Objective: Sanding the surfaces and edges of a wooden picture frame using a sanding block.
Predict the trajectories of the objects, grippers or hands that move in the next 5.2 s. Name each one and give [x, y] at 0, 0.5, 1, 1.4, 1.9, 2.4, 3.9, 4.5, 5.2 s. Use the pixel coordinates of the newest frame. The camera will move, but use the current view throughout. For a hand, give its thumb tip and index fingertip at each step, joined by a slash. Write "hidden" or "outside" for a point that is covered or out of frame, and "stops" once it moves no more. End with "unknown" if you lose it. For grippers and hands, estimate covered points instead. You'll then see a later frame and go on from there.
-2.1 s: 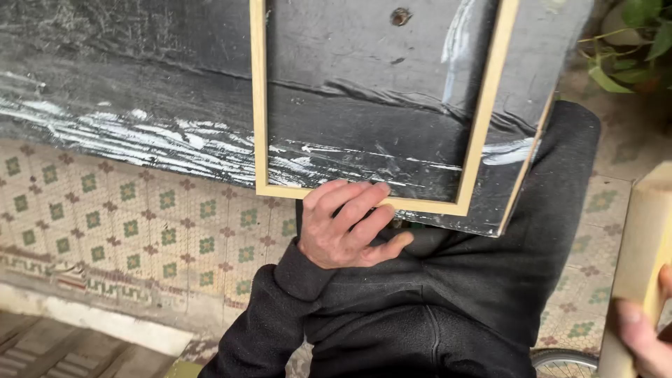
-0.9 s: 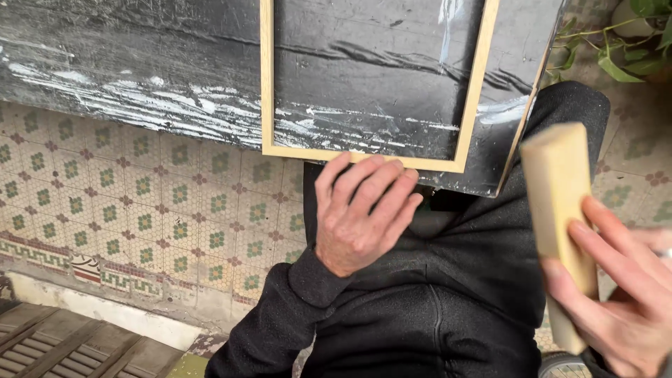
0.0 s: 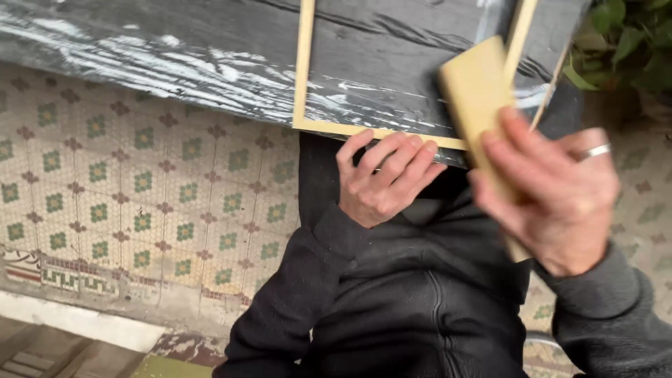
wooden picture frame: [410, 47] [410, 41] [415, 27] [403, 30] [407, 30] [410, 17] [405, 25] [406, 25] [407, 11]
sanding block: [491, 142] [529, 132] [533, 137] [481, 134] [520, 127] [515, 158] [495, 124] [489, 129] [509, 155]
right hand: [480, 178]/[493, 134] [510, 158]/[530, 120] [526, 176]/[536, 133] [478, 172]/[485, 134] [507, 159]/[520, 117] [514, 193]/[525, 160] [481, 161]/[500, 113] [482, 168]/[493, 127] [507, 193]/[518, 150]

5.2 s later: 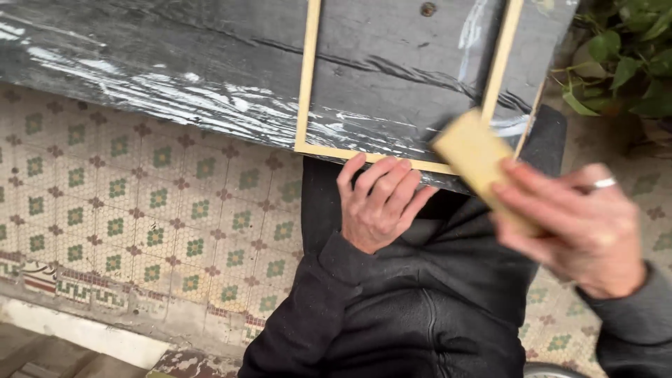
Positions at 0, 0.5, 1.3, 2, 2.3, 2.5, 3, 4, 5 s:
wooden picture frame: [402, 65] [396, 70] [407, 73] [399, 59] [400, 56] [396, 57] [390, 55] [378, 34] [354, 60]
sanding block: [497, 189] [466, 177] [510, 143] [486, 182] [501, 175] [471, 175] [469, 162] [651, 213] [513, 150]
left hand: [431, 185]/[416, 172] [427, 186]/[413, 173] [430, 189]/[416, 176] [427, 186]/[412, 175] [428, 185]/[413, 173] [424, 185]/[409, 173] [421, 183]/[407, 173] [374, 152]/[399, 121] [426, 186]/[421, 150]
right hand: [497, 223]/[504, 184] [461, 208]/[464, 177] [487, 196]/[486, 156] [494, 218]/[490, 181] [511, 212]/[509, 172] [475, 210]/[470, 177] [477, 200]/[476, 160] outside/[656, 179] [493, 188]/[501, 150]

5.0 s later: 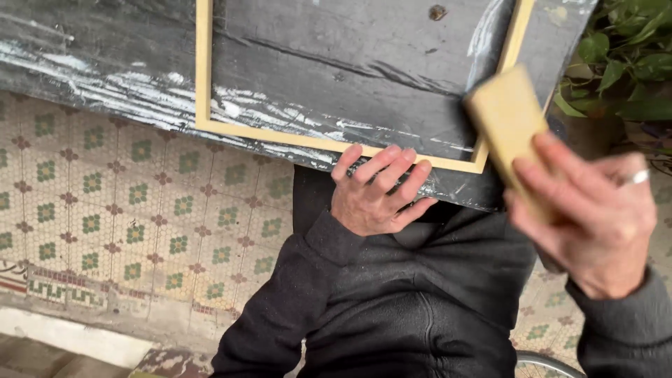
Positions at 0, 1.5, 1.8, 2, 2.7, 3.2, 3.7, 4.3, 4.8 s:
wooden picture frame: [355, 61] [349, 58] [352, 55] [350, 48] [355, 46] [348, 52] [354, 47] [351, 53] [360, 42]
sanding block: [522, 163] [471, 170] [483, 183] [487, 135] [491, 181] [469, 171] [487, 139] [466, 142] [520, 119]
right hand: [499, 201]/[510, 164] [477, 210]/[487, 172] [485, 208]/[495, 168] [476, 182]/[487, 144] [498, 207]/[506, 172] [480, 210]/[487, 170] [483, 188]/[488, 147] [465, 182]/[477, 143] [483, 158]/[504, 118]

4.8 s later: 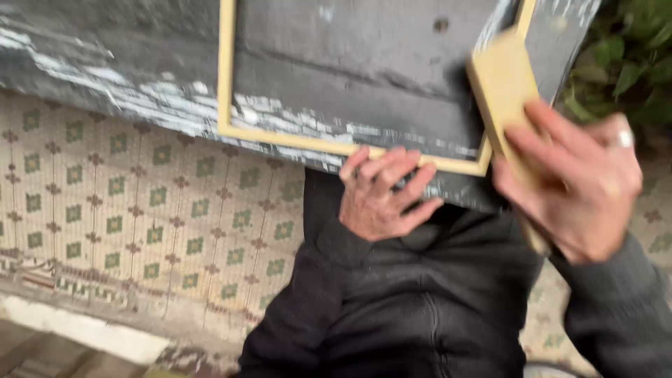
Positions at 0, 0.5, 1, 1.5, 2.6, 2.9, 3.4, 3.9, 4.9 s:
wooden picture frame: [368, 65] [363, 72] [359, 67] [356, 74] [362, 66] [360, 68] [369, 61] [362, 65] [363, 64]
sanding block: [517, 136] [506, 179] [475, 187] [479, 163] [482, 153] [475, 150] [525, 151] [487, 191] [512, 140]
right hand: [483, 172]/[501, 135] [506, 206]/[511, 172] [483, 214]/[490, 180] [480, 204]/[487, 170] [474, 194]/[481, 160] [473, 192]/[481, 158] [503, 185]/[511, 146] [495, 213]/[503, 179] [486, 183]/[493, 149]

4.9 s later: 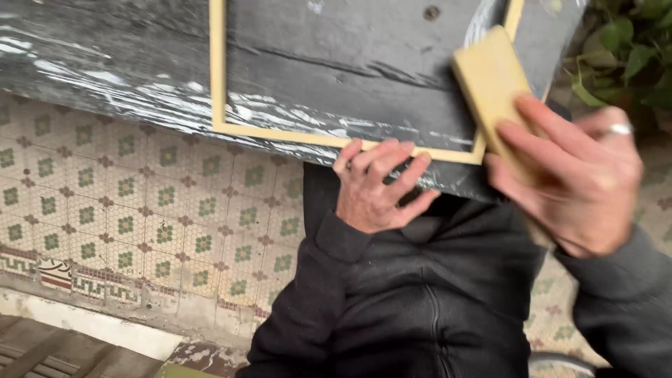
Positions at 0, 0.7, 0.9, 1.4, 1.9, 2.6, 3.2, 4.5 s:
sanding block: [508, 131] [471, 179] [480, 142] [526, 155] [496, 188] [498, 138] [495, 140] [499, 166]
right hand: [483, 175]/[489, 140] [481, 204]/[485, 171] [479, 187]/[483, 151] [501, 184]/[507, 147] [500, 215]/[505, 178] [484, 188]/[485, 147] [490, 190]/[486, 164] [477, 195]/[473, 157]

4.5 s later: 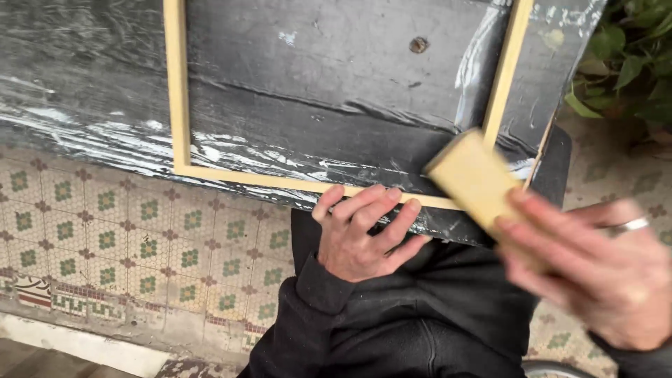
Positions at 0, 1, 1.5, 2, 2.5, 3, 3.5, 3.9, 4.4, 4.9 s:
wooden picture frame: [338, 88] [331, 94] [337, 87] [337, 91] [338, 83] [340, 86] [343, 96] [357, 98] [365, 106] [370, 104]
sanding block: [500, 215] [460, 229] [604, 292] [588, 275] [585, 257] [616, 274] [657, 279] [559, 260] [481, 201] [443, 197]
left hand: [424, 230]/[414, 200] [419, 234]/[409, 205] [416, 238]/[413, 227] [437, 231]/[446, 212] [465, 246]/[460, 192] [476, 251]/[468, 206] [415, 234]/[438, 185] [385, 234]/[397, 218] [419, 240]/[404, 206] [419, 237]/[410, 206]
right hand: [475, 243]/[471, 206] [481, 264]/[480, 227] [591, 272]/[598, 245] [611, 251]/[588, 237] [626, 293]/[591, 235] [669, 300]/[625, 227] outside/[651, 264] [561, 286]/[585, 251] [482, 240]/[486, 202] [448, 240]/[440, 209]

